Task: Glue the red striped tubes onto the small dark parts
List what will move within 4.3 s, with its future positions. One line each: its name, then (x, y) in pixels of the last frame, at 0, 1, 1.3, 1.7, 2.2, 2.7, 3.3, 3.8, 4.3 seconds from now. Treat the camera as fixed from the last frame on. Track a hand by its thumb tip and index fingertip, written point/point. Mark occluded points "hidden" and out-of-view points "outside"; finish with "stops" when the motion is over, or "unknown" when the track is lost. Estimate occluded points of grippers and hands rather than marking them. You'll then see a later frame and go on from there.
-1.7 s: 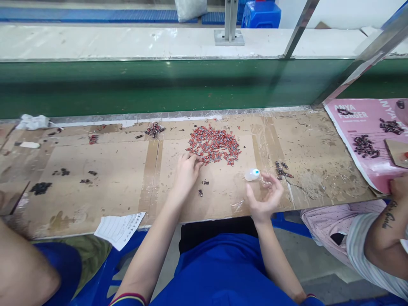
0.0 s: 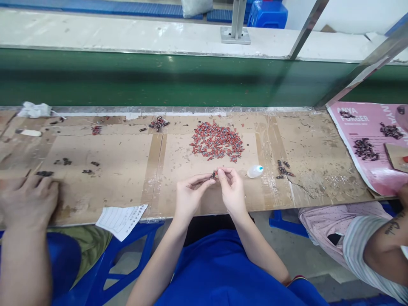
small glue bottle with blue tip: (255, 172) (255, 172) (255, 172) (255, 172) (255, 172) (255, 172) (255, 172) (252, 172) (237, 179)
small dark part: (214, 177) (215, 181) (215, 182) (220, 183) (220, 186) (224, 186) hidden hidden hidden
small dark part: hidden hidden hidden hidden hidden hidden (202, 188) (213, 185) (214, 185)
red striped tube: (215, 174) (217, 180) (217, 181) (221, 182) (221, 186) (226, 186) hidden hidden hidden
left hand: (216, 180)/(212, 176) (219, 184)/(216, 182) (216, 185)/(215, 183) (221, 188)/(219, 181) (216, 188)/(218, 186) (222, 189)/(225, 187) (203, 191)/(199, 191) (210, 188)/(213, 186) (211, 188)/(213, 187)
right hand: (218, 169)/(216, 171) (221, 179)/(219, 179) (220, 183)/(216, 183) (225, 183)/(221, 184) (220, 189)/(221, 188) (225, 189)/(226, 190) (253, 179)/(264, 167) (257, 173)/(252, 169) (237, 175)/(237, 183)

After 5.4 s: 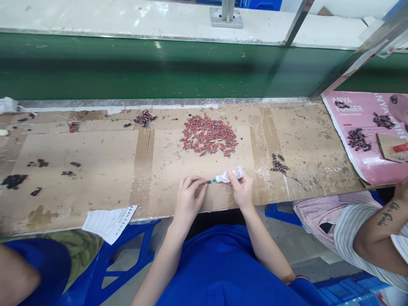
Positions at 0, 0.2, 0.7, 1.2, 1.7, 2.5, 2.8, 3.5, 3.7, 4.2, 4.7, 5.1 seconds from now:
small glue bottle with blue tip: (229, 175) (227, 175) (245, 174) (243, 171) stops
small dark part: (208, 182) (208, 182) (208, 181) (206, 182) (208, 180) (209, 182) (211, 183) (215, 188) (220, 192) (282, 163) (276, 162) (276, 162)
red striped tube: hidden hidden hidden hidden (212, 176) (211, 181) (212, 183) (218, 188) (222, 193) (282, 163) (276, 162) (276, 162)
left hand: (205, 184)/(207, 183) (205, 184)/(207, 183) (205, 184)/(207, 183) (198, 156)/(198, 157) (205, 173)/(209, 175) (206, 183)/(209, 183) (210, 185)/(210, 184) (215, 191)/(216, 189) (221, 195)/(222, 195) (108, 166)/(86, 164) (93, 157)/(74, 159) (152, 167)/(156, 166)
right hand: (228, 171)/(228, 178) (226, 172)/(227, 178) (243, 170)/(240, 173) (233, 172)/(249, 163) (213, 179)/(214, 175) (213, 181)/(213, 184) (213, 183)/(215, 185) (219, 191)/(217, 187) (224, 196)/(222, 191) (281, 165)/(285, 159) (265, 168)/(267, 162) (234, 176)/(241, 162)

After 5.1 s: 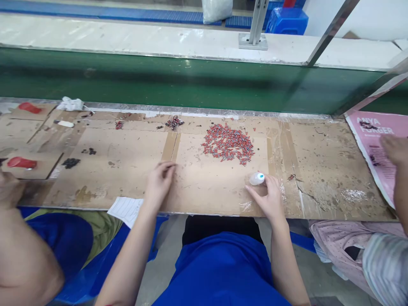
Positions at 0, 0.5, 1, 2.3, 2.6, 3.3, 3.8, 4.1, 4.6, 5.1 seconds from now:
small glue bottle with blue tip: (257, 178) (264, 180) (267, 186) (243, 188) (242, 188) (259, 183) (256, 180) (252, 176) stops
small dark part: hidden (209, 183) (217, 187) (221, 190) stops
red striped tube: hidden hidden hidden hidden hidden hidden hidden (219, 174) (227, 192) (225, 190)
left hand: (173, 167)/(176, 167) (195, 176)/(210, 180) (214, 186)/(216, 189) (219, 191)/(219, 192) (218, 191)/(219, 192) (220, 192)/(219, 189) (217, 160)/(218, 164) (216, 171)/(218, 174) (225, 193)/(226, 188) (219, 190)/(220, 189)
right hand: (247, 186)/(254, 173) (256, 185)/(261, 172) (264, 186)/(262, 182) (239, 187)/(238, 188) (239, 187)/(238, 188) (255, 184)/(258, 182) (246, 179)/(259, 173) (243, 177)/(256, 163) (230, 191)/(227, 192) (226, 189)/(224, 191)

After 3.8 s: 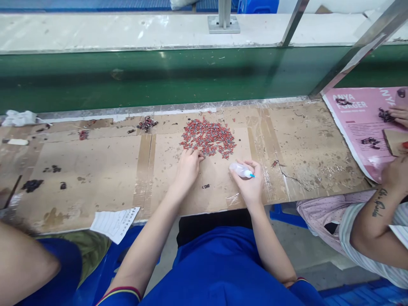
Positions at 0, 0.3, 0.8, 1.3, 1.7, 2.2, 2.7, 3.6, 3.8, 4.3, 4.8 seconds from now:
small glue bottle with blue tip: (242, 170) (237, 167) (236, 167) (236, 167) (236, 167) (236, 167) (236, 167) (239, 167) (241, 171) (231, 178) (228, 178)
small dark part: (206, 186) (206, 186) (207, 185) (209, 186) (209, 188) (212, 188) (214, 191) (271, 165) stops
small dark part: hidden hidden (186, 180) (186, 180) (186, 180) (186, 180) (186, 180) hidden hidden (208, 185) (209, 184)
red striped tube: hidden (203, 170) (214, 187) (211, 185) (211, 187) (213, 187) (216, 190) hidden hidden hidden hidden
left hand: (201, 156)/(204, 160) (200, 168)/(203, 170) (211, 188)/(212, 183) (206, 186)/(207, 185) (210, 189)/(209, 190) (213, 192)/(213, 190) (216, 194)/(215, 192) (190, 179)/(204, 177) (207, 183)/(212, 184) (206, 186)/(207, 182) (206, 186)/(206, 184)
right hand: (232, 171)/(245, 163) (229, 169)/(240, 153) (216, 186)/(214, 187) (211, 185)/(210, 187) (211, 188)/(211, 187) (214, 189)/(214, 189) (216, 192)/(217, 188) (231, 172)/(238, 165) (236, 176)/(241, 170) (228, 176)/(230, 179) (224, 177)/(226, 181)

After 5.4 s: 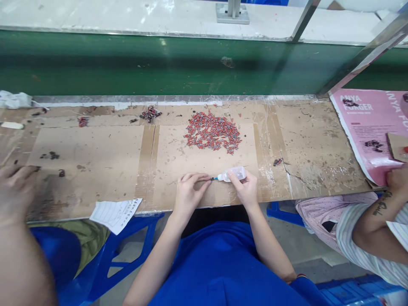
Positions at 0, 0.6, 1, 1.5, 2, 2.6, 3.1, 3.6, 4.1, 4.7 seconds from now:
small glue bottle with blue tip: (232, 174) (246, 167) (246, 168) (244, 164) stops
small dark part: (212, 178) (212, 178) (210, 179) (210, 179) (211, 179) (212, 178) (214, 181) (213, 180) (216, 180) (251, 176)
red striped tube: hidden hidden (189, 144) (196, 151) (219, 180) (217, 177) (216, 180) (215, 180) (218, 180) (251, 176)
left hand: (209, 181)/(208, 179) (209, 177)/(207, 175) (187, 142)/(187, 144) (193, 154)/(198, 152) (213, 180)/(217, 182) (208, 178)/(212, 179) (214, 181)/(215, 181) (213, 183)/(215, 181) (216, 182)/(217, 180) (223, 186)/(216, 172)
right hand: (228, 173)/(229, 176) (239, 171)/(247, 165) (234, 172)/(250, 161) (239, 180)/(256, 172) (219, 182)/(217, 181) (218, 178)/(215, 176) (217, 182)/(214, 181) (217, 182)/(213, 181) (221, 181)/(217, 181) (255, 179)/(251, 178)

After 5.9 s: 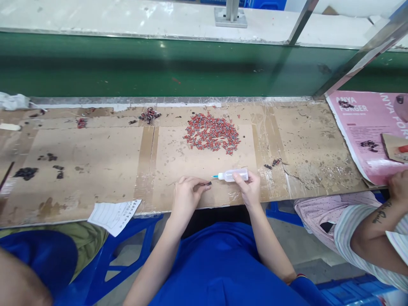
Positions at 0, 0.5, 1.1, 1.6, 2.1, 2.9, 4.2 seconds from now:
small glue bottle with blue tip: (233, 175) (230, 180) (231, 180) (230, 180) (245, 167) (240, 169) (240, 169)
red striped tube: hidden hidden hidden hidden hidden (202, 157) (213, 183)
left hand: (207, 185)/(208, 185) (207, 186)/(209, 184) (207, 186)/(208, 184) (205, 187)/(208, 185) (208, 188)/(208, 185) (201, 157)/(204, 158) (212, 185)/(211, 184)
right hand: (232, 173)/(232, 177) (227, 179)/(228, 182) (229, 178)/(229, 181) (228, 179)/(228, 182) (240, 173)/(248, 166) (225, 186)/(225, 180) (217, 183)/(212, 181)

